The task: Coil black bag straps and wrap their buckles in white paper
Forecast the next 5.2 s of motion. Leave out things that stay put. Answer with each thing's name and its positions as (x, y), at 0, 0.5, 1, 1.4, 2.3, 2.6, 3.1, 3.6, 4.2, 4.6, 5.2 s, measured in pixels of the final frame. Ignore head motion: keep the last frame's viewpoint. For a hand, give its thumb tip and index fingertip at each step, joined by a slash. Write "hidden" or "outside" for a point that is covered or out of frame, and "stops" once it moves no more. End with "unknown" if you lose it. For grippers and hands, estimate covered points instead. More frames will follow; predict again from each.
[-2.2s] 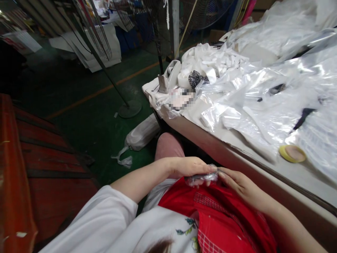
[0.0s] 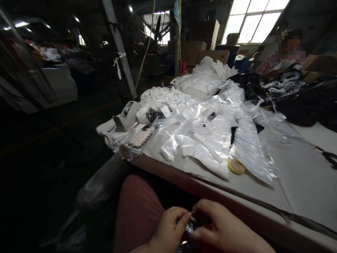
black strap in clear plastic sleeve: (189, 232) (189, 223) (190, 217) (191, 219) (187, 229) (187, 227) (187, 227) (188, 229) (188, 228) (190, 231) (190, 236)
white serrated paper strip: hidden hidden hidden hidden hidden hidden hidden hidden (200, 144) (234, 128) (225, 137)
right hand: (197, 220)/(195, 215) (202, 146)/(202, 147) (204, 146)/(204, 148) (203, 146)/(203, 148) (201, 147)/(202, 149) (201, 147)/(202, 149) (205, 148)/(204, 150) (202, 149)/(203, 152) (204, 148)/(206, 150) (231, 133)/(234, 134) (223, 131)/(223, 136)

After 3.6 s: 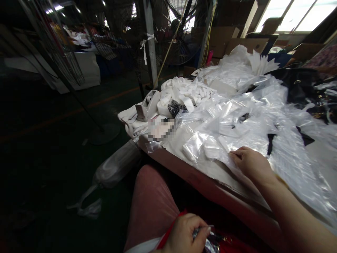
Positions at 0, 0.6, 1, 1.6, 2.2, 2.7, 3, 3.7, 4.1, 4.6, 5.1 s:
black strap in clear plastic sleeve: (211, 242) (210, 240) (212, 244) (213, 251) outside outside outside outside outside outside outside
white serrated paper strip: hidden (227, 147) (282, 137) (265, 145) (244, 224) outside (210, 243) (212, 247) (217, 235) (219, 244) (224, 244)
left hand: (205, 229)/(208, 234) (205, 233)/(207, 236) (205, 236)/(207, 238) (207, 239)/(209, 242) (211, 234)/(211, 241) (209, 230)/(209, 252) (210, 234)/(212, 248) (216, 243)/outside outside (223, 238)/outside (225, 237)/outside
right hand: (231, 154)/(230, 157) (233, 153)/(234, 156) (278, 143)/(278, 144) (264, 138)/(260, 144) (260, 229)/(245, 221) outside outside (217, 246)/(221, 252) (210, 225)/(207, 233) (225, 236)/(215, 230) (231, 237)/(222, 231)

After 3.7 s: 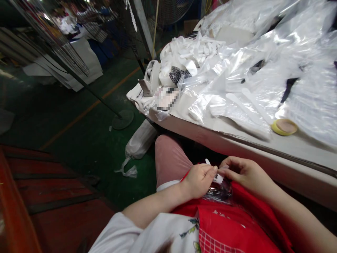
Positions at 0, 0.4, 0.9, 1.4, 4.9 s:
white serrated paper strip: (215, 174) (220, 167) (221, 171) (225, 171) hidden
left hand: (218, 170)/(217, 182) (223, 175)/(222, 182) (224, 167)/(218, 180) (226, 167)/(218, 182) unknown
right hand: (219, 171)/(222, 176) (214, 161)/(213, 169) (225, 166)/(219, 165) (230, 165)/(224, 165) unknown

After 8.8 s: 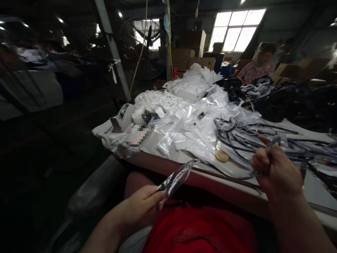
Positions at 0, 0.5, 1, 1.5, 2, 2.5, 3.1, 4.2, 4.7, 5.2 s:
black strap in clear plastic sleeve: (195, 164) (192, 221) (179, 201) (174, 205) (176, 198) (174, 196) (166, 185) (184, 172) (168, 178) (176, 178)
left hand: (168, 191)/(162, 208) (180, 230)/(171, 244) (161, 208)/(152, 212) (170, 212)/(163, 215) (159, 186)/(155, 204) (155, 185)/(151, 201) (155, 160)/(161, 159) (179, 181)/(181, 194) (167, 174)/(169, 167) (165, 162)/(180, 183)
right hand: (269, 146)/(261, 143) (199, 207)/(207, 212) (198, 200)/(206, 208) (184, 197)/(188, 205) (192, 193)/(194, 201) (193, 197)/(192, 198) (167, 207)/(173, 216) (190, 172)/(189, 170) (181, 227)/(185, 241) (173, 201)/(172, 210)

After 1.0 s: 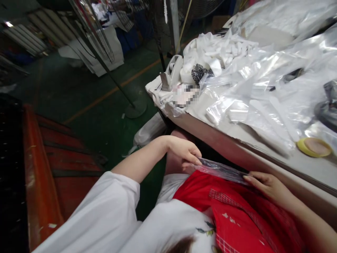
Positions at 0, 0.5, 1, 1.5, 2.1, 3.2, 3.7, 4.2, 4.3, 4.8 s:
black strap in clear plastic sleeve: (221, 171) (214, 171) (216, 166) (215, 165) (212, 153) (241, 148) (220, 147) (229, 151) (218, 144) (233, 162)
left hand: (206, 171)/(195, 169) (211, 176)/(203, 175) (202, 151)/(196, 163) (199, 148)/(194, 159) (204, 124)/(210, 125) (235, 156)/(230, 168) (223, 144)/(223, 136) (224, 130)/(240, 159) (210, 120)/(229, 135) (232, 146)/(236, 177)
right hand: (244, 179)/(248, 189) (227, 170)/(227, 177) (236, 170)/(234, 176) (236, 173)/(231, 173) (210, 172)/(213, 180) (251, 151)/(246, 147) (230, 199)/(227, 207) (217, 169)/(212, 175) (208, 179)/(207, 187) (242, 166)/(234, 151)

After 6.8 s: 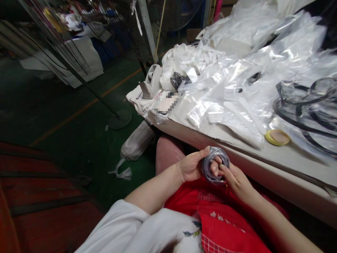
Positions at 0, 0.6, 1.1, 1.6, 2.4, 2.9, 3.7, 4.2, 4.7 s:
black strap in clear plastic sleeve: (216, 165) (214, 192) (214, 187) (212, 178) (214, 182) (214, 194) (214, 198) stops
white serrated paper strip: hidden (234, 115) (234, 115) (241, 111) (239, 111) (213, 159) (210, 172) stops
left hand: (209, 146)/(219, 163) (215, 176)/(219, 178) (217, 178)/(218, 182) (215, 178)/(217, 181) (215, 178)/(219, 181) (220, 180)/(223, 184) (217, 180)/(218, 192) (215, 181)/(215, 191) (214, 180)/(216, 186)
right hand: (221, 166)/(212, 168) (217, 192)/(211, 187) (229, 156)/(227, 161) (251, 115)/(250, 118) (246, 116)/(245, 117) (229, 172)/(226, 170) (229, 188)/(221, 179) (229, 190)/(220, 180) (221, 184)/(219, 180)

